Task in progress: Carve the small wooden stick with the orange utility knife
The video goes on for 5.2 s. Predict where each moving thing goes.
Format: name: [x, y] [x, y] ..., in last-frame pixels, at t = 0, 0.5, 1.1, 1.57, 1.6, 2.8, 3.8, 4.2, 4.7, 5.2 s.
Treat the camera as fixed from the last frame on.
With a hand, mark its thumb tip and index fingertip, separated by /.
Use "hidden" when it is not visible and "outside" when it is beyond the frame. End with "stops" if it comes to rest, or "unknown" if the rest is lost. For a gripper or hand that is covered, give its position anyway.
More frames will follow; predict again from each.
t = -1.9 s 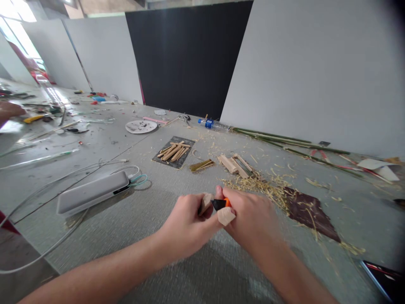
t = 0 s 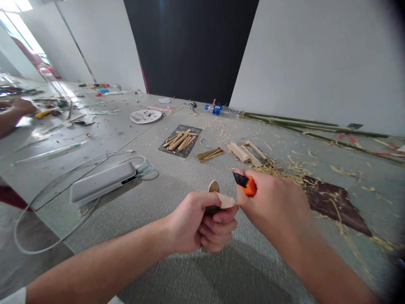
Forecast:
orange utility knife: [250, 186] [253, 185] [257, 184] [247, 196] [247, 196] [239, 195] [239, 191] stops
small flat wooden stick: [211, 209] [212, 214] [220, 220] [218, 202] [218, 202] [218, 199] [216, 195] stops
left hand: [233, 206]/[214, 218] [230, 213]/[221, 217] [238, 200]/[234, 217] [237, 210]/[223, 211] [239, 210]/[223, 212] [250, 208]/[216, 215] [247, 203]/[216, 210] [242, 204]/[213, 210] stops
right hand: [240, 179]/[250, 195] [240, 177]/[251, 193] [245, 175]/[255, 191] [229, 183]/[248, 203] [229, 184]/[247, 203] [231, 186]/[240, 205] [229, 185]/[237, 202] [230, 184]/[237, 201] [230, 185]/[239, 203] [231, 184]/[240, 203]

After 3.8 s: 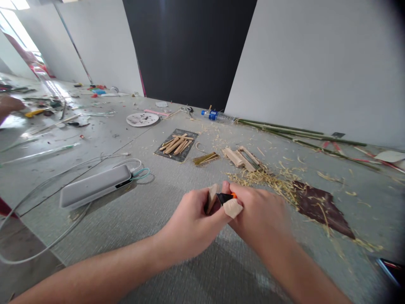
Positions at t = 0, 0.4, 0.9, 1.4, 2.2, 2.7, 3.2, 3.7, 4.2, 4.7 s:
orange utility knife: [233, 196] [234, 196] [234, 196] [234, 196] [232, 197] [231, 191] [232, 194] [231, 194] [225, 188] [225, 193]
left hand: [240, 208]/[211, 214] [235, 208]/[208, 215] [236, 210]/[210, 215] [237, 209]/[209, 213] [239, 208]/[207, 213] [238, 200]/[208, 210] [237, 205]/[206, 210] [234, 206]/[204, 213] [237, 198]/[206, 209] [236, 198]/[207, 210]
right hand: [223, 189]/[231, 206] [224, 189]/[230, 205] [224, 190]/[233, 207] [225, 188]/[234, 208] [227, 189]/[231, 207] [228, 189]/[229, 198] [224, 188]/[229, 204] [225, 190]/[228, 206] [228, 190]/[226, 199] [223, 188]/[226, 202]

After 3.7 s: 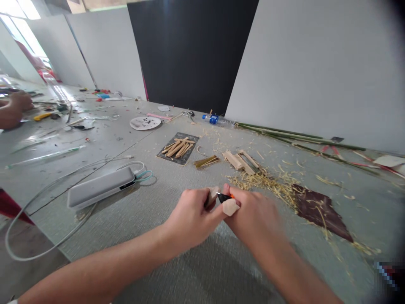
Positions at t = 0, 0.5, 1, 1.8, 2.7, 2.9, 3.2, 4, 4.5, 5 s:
orange utility knife: [231, 197] [225, 190] [225, 196] [224, 195] [221, 196] [221, 198] [222, 197] [216, 199] [255, 181] [355, 262]
small flat wooden stick: [211, 198] [210, 195] [210, 197] [210, 197] [209, 196] [210, 197] [210, 198] [209, 203] [217, 206] hidden
left hand: [233, 208]/[205, 214] [235, 200]/[207, 211] [235, 200]/[207, 211] [233, 199]/[208, 212] [233, 201]/[210, 211] [233, 204]/[206, 210] [236, 204]/[205, 213] [232, 200]/[205, 213] [232, 201]/[212, 220] [233, 211]/[212, 226]
right hand: [225, 192]/[228, 208] [228, 193]/[226, 202] [223, 190]/[226, 204] [226, 191]/[225, 203] [223, 194]/[224, 203] [223, 194]/[225, 204] [223, 195]/[224, 205] [221, 197]/[219, 204] [257, 182]/[257, 187] [334, 256]/[347, 278]

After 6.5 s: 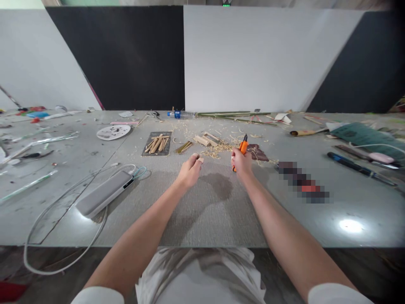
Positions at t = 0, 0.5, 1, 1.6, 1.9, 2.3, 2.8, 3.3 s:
orange utility knife: [243, 149] [242, 147] [241, 144] [245, 144] [244, 143] [244, 140] [243, 138] [243, 136]
small flat wooden stick: hidden [198, 162] [198, 167] [202, 165] [201, 162] [205, 166] [207, 166] [208, 168]

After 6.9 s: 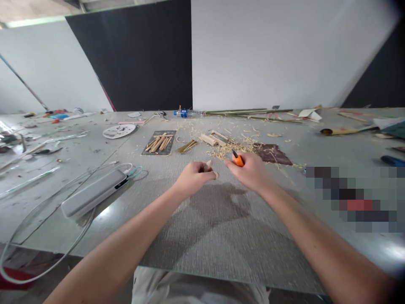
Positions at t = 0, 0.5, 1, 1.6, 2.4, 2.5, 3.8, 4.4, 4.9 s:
orange utility knife: [239, 160] [233, 166] [226, 169] stops
left hand: [218, 175]/[208, 178] [221, 176]/[210, 178] [230, 178]/[206, 180] [229, 180]/[203, 180] [225, 176]/[204, 181] [227, 173]/[205, 180] [223, 179]/[206, 182] [224, 180]/[210, 183] [227, 177]/[204, 181]
right hand: [226, 162]/[242, 169] [222, 167]/[235, 174] [223, 180]/[227, 180] [223, 178]/[230, 179] [222, 173]/[222, 177] [223, 171]/[223, 175] [223, 171]/[233, 175] [224, 177]/[225, 177] [223, 174]/[225, 179]

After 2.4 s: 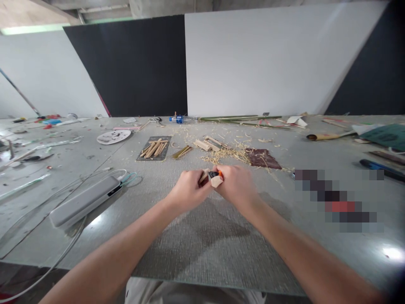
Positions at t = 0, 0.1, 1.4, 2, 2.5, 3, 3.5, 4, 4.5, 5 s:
orange utility knife: [220, 174] [219, 172] [223, 174] [220, 177] [220, 175] [235, 163] [230, 167] stops
small flat wooden stick: [204, 177] [203, 176] [200, 175] [203, 173] [203, 175] [206, 178] [201, 190] stops
left hand: [217, 180]/[197, 186] [219, 177]/[198, 185] [214, 184]/[198, 187] [215, 184]/[202, 187] [219, 182]/[197, 185] [224, 185]/[205, 194] [214, 189]/[205, 197] [205, 197]/[206, 197] [204, 196]/[208, 196] [205, 177]/[212, 190]
right hand: [214, 177]/[215, 181] [215, 175]/[216, 179] [215, 175]/[224, 180] [216, 181]/[218, 182] [215, 179]/[218, 183] [231, 165]/[232, 170] [225, 168]/[229, 175] [224, 169]/[229, 175] [224, 169]/[228, 176] [223, 168]/[232, 175]

